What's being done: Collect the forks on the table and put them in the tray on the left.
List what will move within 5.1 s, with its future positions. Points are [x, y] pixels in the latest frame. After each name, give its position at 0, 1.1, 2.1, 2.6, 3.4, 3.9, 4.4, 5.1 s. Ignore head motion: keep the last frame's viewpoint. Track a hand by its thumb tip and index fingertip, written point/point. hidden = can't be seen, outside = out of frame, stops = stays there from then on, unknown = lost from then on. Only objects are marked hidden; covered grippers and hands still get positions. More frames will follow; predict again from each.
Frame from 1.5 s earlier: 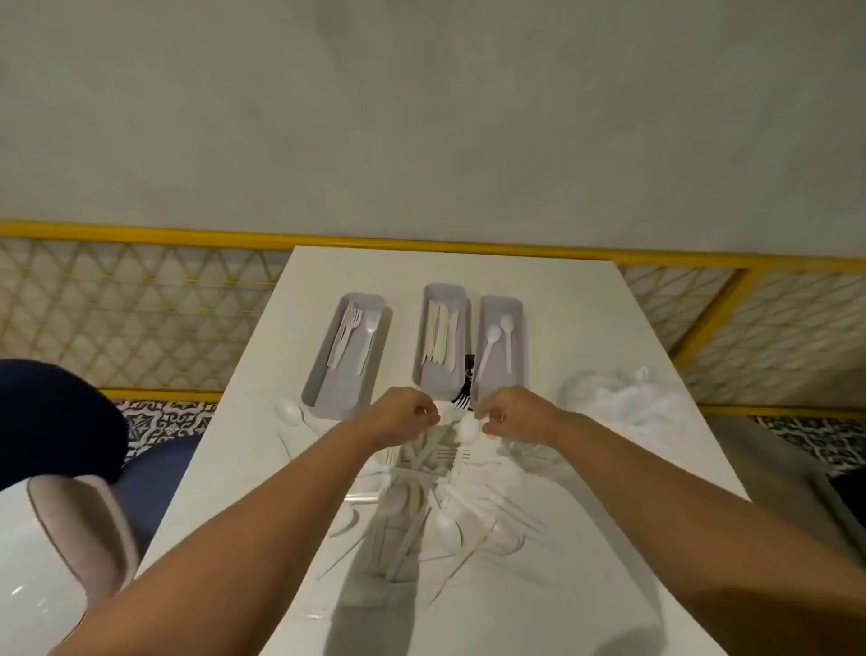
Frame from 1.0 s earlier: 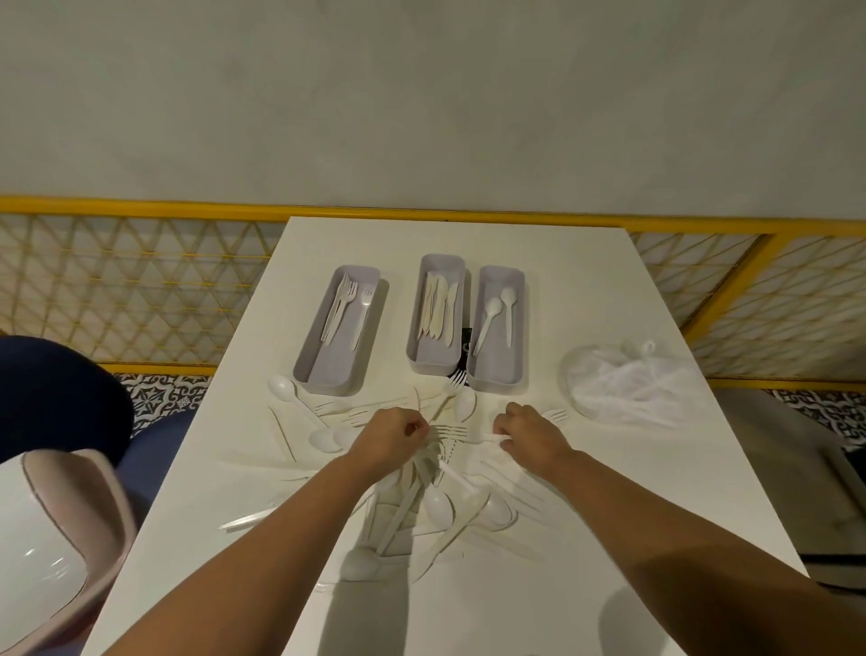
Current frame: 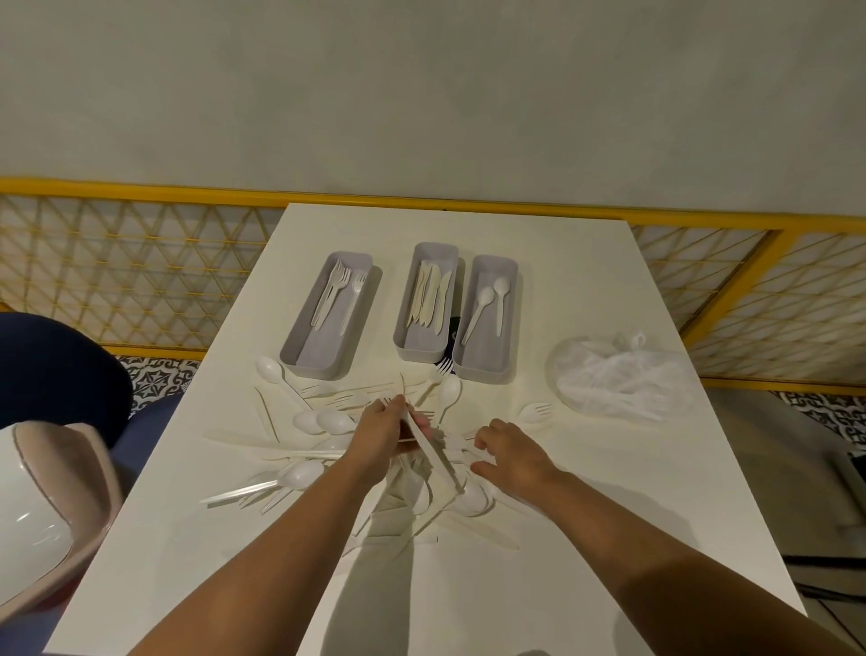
bunch of white plastic forks: [422, 440] [426, 421] [426, 429] [414, 379] [343, 306] [350, 283] [345, 281] [339, 292]
left hand: [398, 400]/[415, 413] [441, 403]/[452, 418] [440, 370]/[436, 406] [390, 314]/[440, 335] [306, 283]/[313, 301] [312, 318]/[310, 304] [314, 318]/[315, 304] [292, 359]/[294, 371]
right hand: [470, 458]/[475, 439] [447, 428]/[447, 431] [503, 389]/[505, 398] [408, 328]/[413, 337] [346, 324]/[342, 329] [339, 308]/[345, 305] [338, 303]/[351, 288] [331, 359]/[331, 357]

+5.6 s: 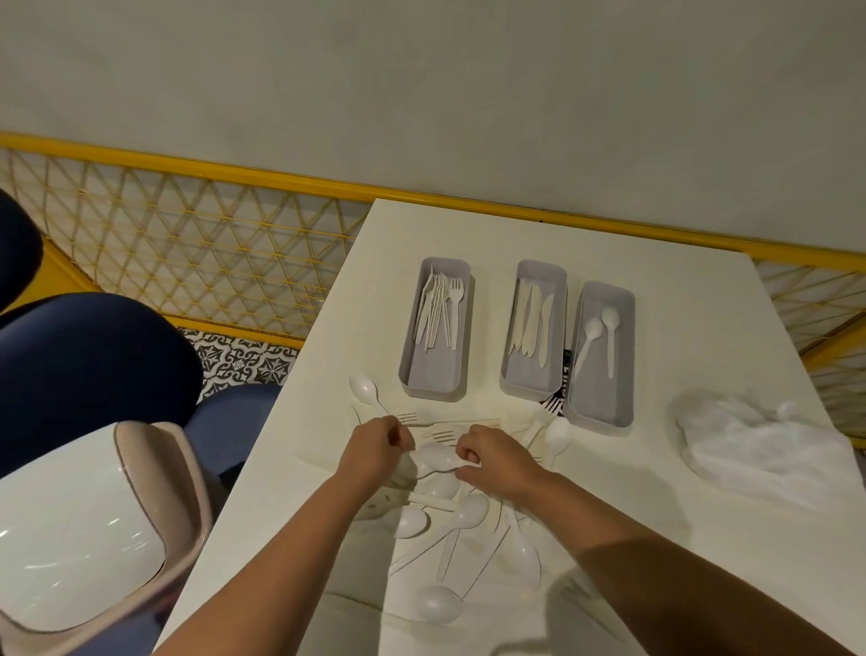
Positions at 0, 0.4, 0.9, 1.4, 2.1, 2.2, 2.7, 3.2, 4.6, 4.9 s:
bunch of white plastic spoons: [444, 459] [435, 449] [423, 391] [360, 383] [392, 445] [409, 439] [482, 465] [508, 450] [626, 335] [615, 324]
left hand: [395, 443]/[407, 448] [401, 442]/[407, 448] [435, 371]/[434, 389] [362, 367]/[375, 370] [415, 398]/[424, 418] [431, 399]/[440, 416] [495, 433]/[501, 441] [513, 418]/[525, 423] [566, 366]/[567, 365] [576, 363]/[574, 362]
right hand: [454, 468]/[457, 463] [447, 455]/[445, 444] [433, 410]/[427, 411] [414, 480]/[415, 450] [448, 436]/[450, 451] [462, 415]/[471, 434] [538, 434]/[546, 453] [554, 455]/[564, 465] [620, 367]/[627, 347] [608, 336]/[612, 334]

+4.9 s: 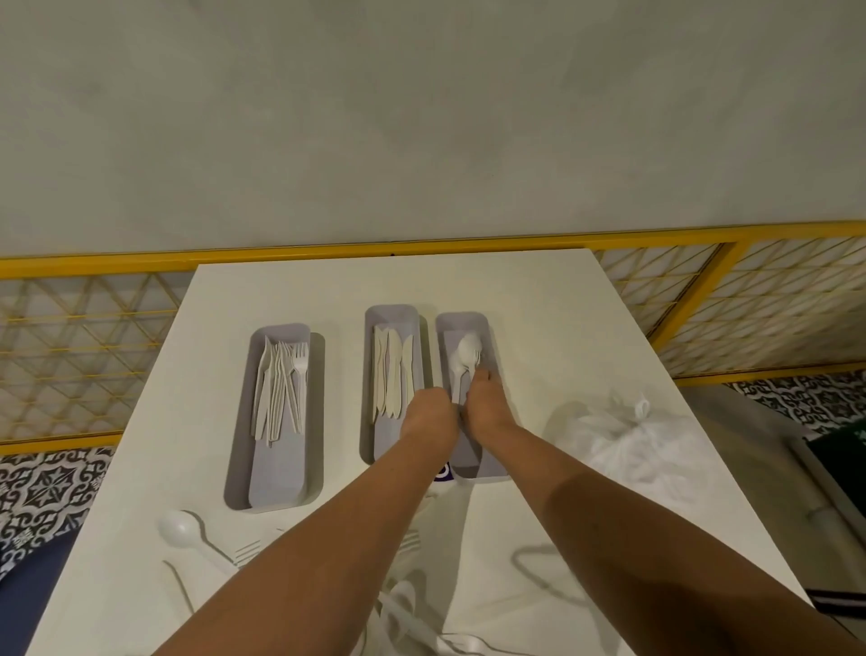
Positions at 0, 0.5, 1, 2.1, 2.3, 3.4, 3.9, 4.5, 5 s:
bunch of white plastic forks: hidden hidden [400, 482] [370, 515] [335, 546] [297, 524] [297, 545] [221, 554] [248, 531]
left hand: [438, 415]/[438, 412] [443, 416]/[443, 419] [391, 465]/[395, 472] [376, 510]/[392, 534] [334, 509]/[356, 521] [308, 527]/[331, 533] [300, 520]/[338, 543] [237, 544]/[264, 570] [258, 522]/[288, 533]
right hand: [465, 377]/[473, 369] [465, 399]/[472, 368] [415, 466]/[407, 467] [374, 550]/[377, 540] [391, 531]/[378, 515] [411, 483]/[405, 484] [322, 475]/[319, 480] [313, 573]/[322, 548] [274, 495]/[268, 488]

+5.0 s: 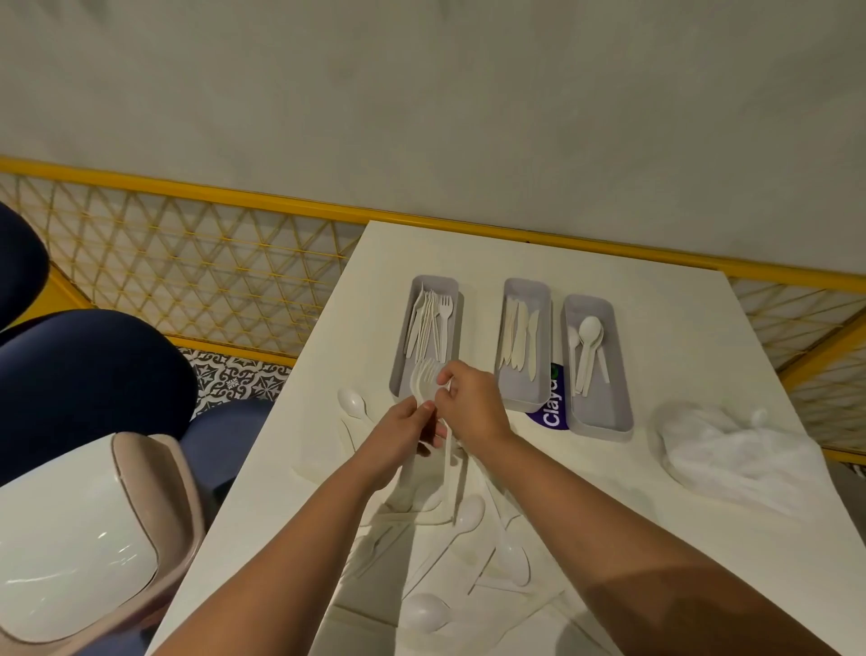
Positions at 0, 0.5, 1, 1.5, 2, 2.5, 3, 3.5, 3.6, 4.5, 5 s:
bunch of white plastic forks: [419, 406] [416, 382] [410, 353] [453, 310] [441, 313] [436, 318] [433, 326] stops
bunch of cream plastic knives: hidden hidden hidden hidden hidden hidden hidden [348, 431] [346, 422] [336, 433] [309, 457]
left hand: [429, 401]/[443, 419] [431, 383]/[436, 393] [409, 328]/[422, 334] [402, 334]/[401, 327] [394, 356]/[402, 334] [370, 354]/[374, 349] [353, 402]/[349, 387] [352, 422]/[350, 409] [352, 427]/[356, 419] [332, 443]/[327, 461] [320, 447]/[336, 460]
right hand: [444, 384]/[438, 380] [441, 338]/[440, 336] [404, 348]/[396, 358] [451, 325]/[453, 318] [434, 335]/[439, 327] [430, 338]/[427, 331] [380, 448]/[376, 453] [371, 505]/[382, 496] [379, 497]/[386, 496] [386, 508]/[396, 497] [373, 474]/[376, 471]

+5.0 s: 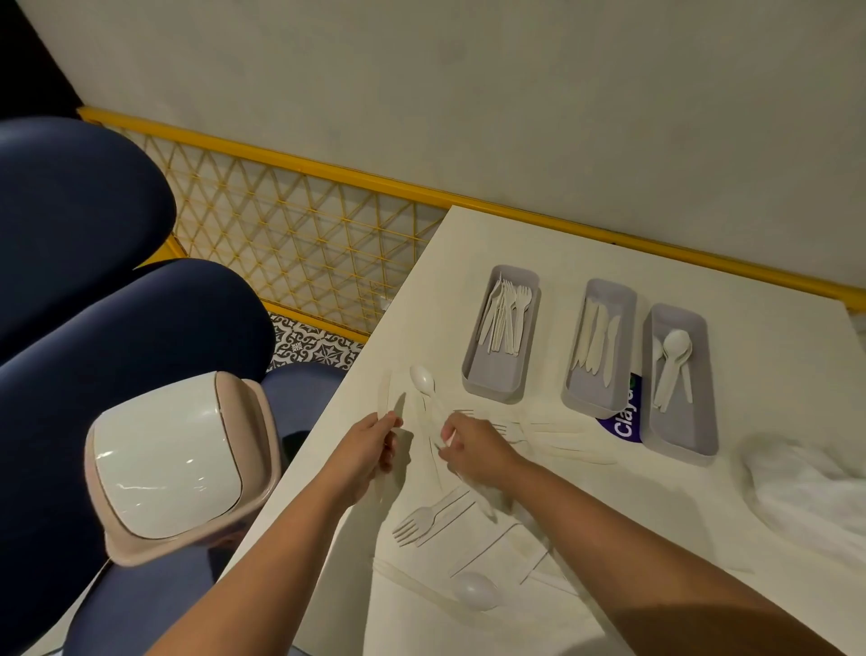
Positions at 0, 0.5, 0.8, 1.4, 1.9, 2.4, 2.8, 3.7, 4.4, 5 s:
bunch of cream plastic knives: [383, 422] [386, 419] [372, 415] [363, 416] [410, 420] [472, 404] [490, 409] [483, 408] [545, 378] [605, 329]
left hand: [394, 415]/[407, 429] [389, 407]/[406, 425] [376, 407]/[392, 428] [367, 405]/[385, 423] [414, 398]/[436, 416] [483, 408]/[496, 422] [500, 419]/[509, 433] [495, 412]/[506, 426] [558, 376]/[578, 387] [600, 332]/[604, 340]
right hand: [440, 449]/[444, 446] [423, 406]/[413, 408] [421, 439]/[424, 440] [432, 445]/[427, 443] [426, 401]/[428, 400] [533, 449]/[542, 448] [539, 471]/[549, 472] [552, 427]/[549, 426] [562, 368]/[555, 364] [605, 343]/[591, 343]

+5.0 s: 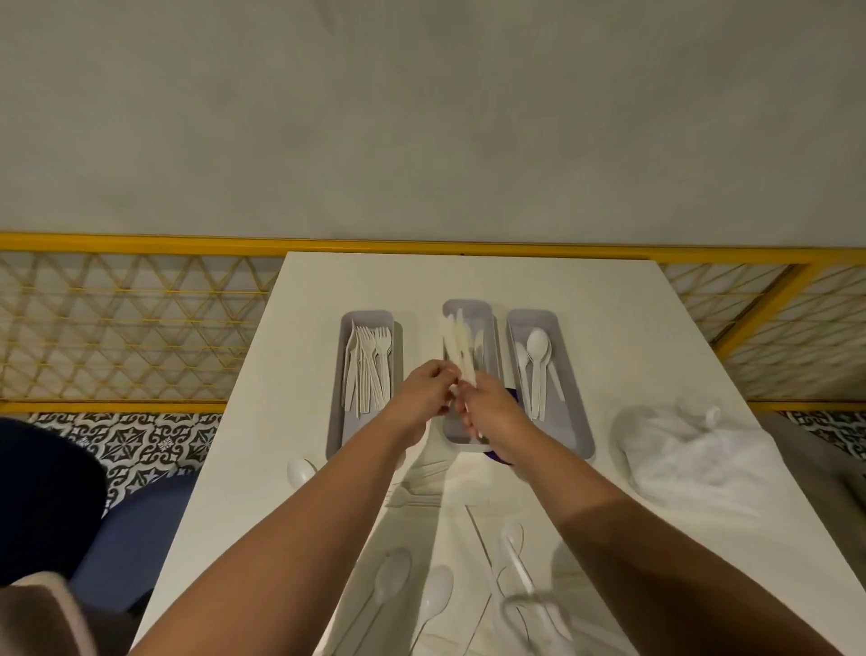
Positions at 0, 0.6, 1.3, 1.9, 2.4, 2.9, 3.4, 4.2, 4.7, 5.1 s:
bunch of white plastic spoons: hidden hidden hidden [321, 507] [311, 514] [394, 543] [354, 590] outside [350, 650] [341, 627]
left hand: [455, 371]/[464, 376] [445, 424]/[441, 388] [326, 417]/[328, 420] [317, 481]/[291, 480] [317, 507]/[324, 510] [399, 528]/[406, 540] [364, 570]/[379, 579] [348, 603]/[352, 625] [366, 551]/[379, 575] [360, 566]/[364, 581]
right hand: [463, 381]/[451, 384] [465, 373]/[478, 354] [427, 426]/[420, 422] [396, 568]/[379, 548] [404, 584]/[396, 566] [399, 544]/[393, 531] [410, 655]/[396, 644] [391, 636]/[403, 648] [393, 571]/[374, 588] [445, 592]/[408, 576]

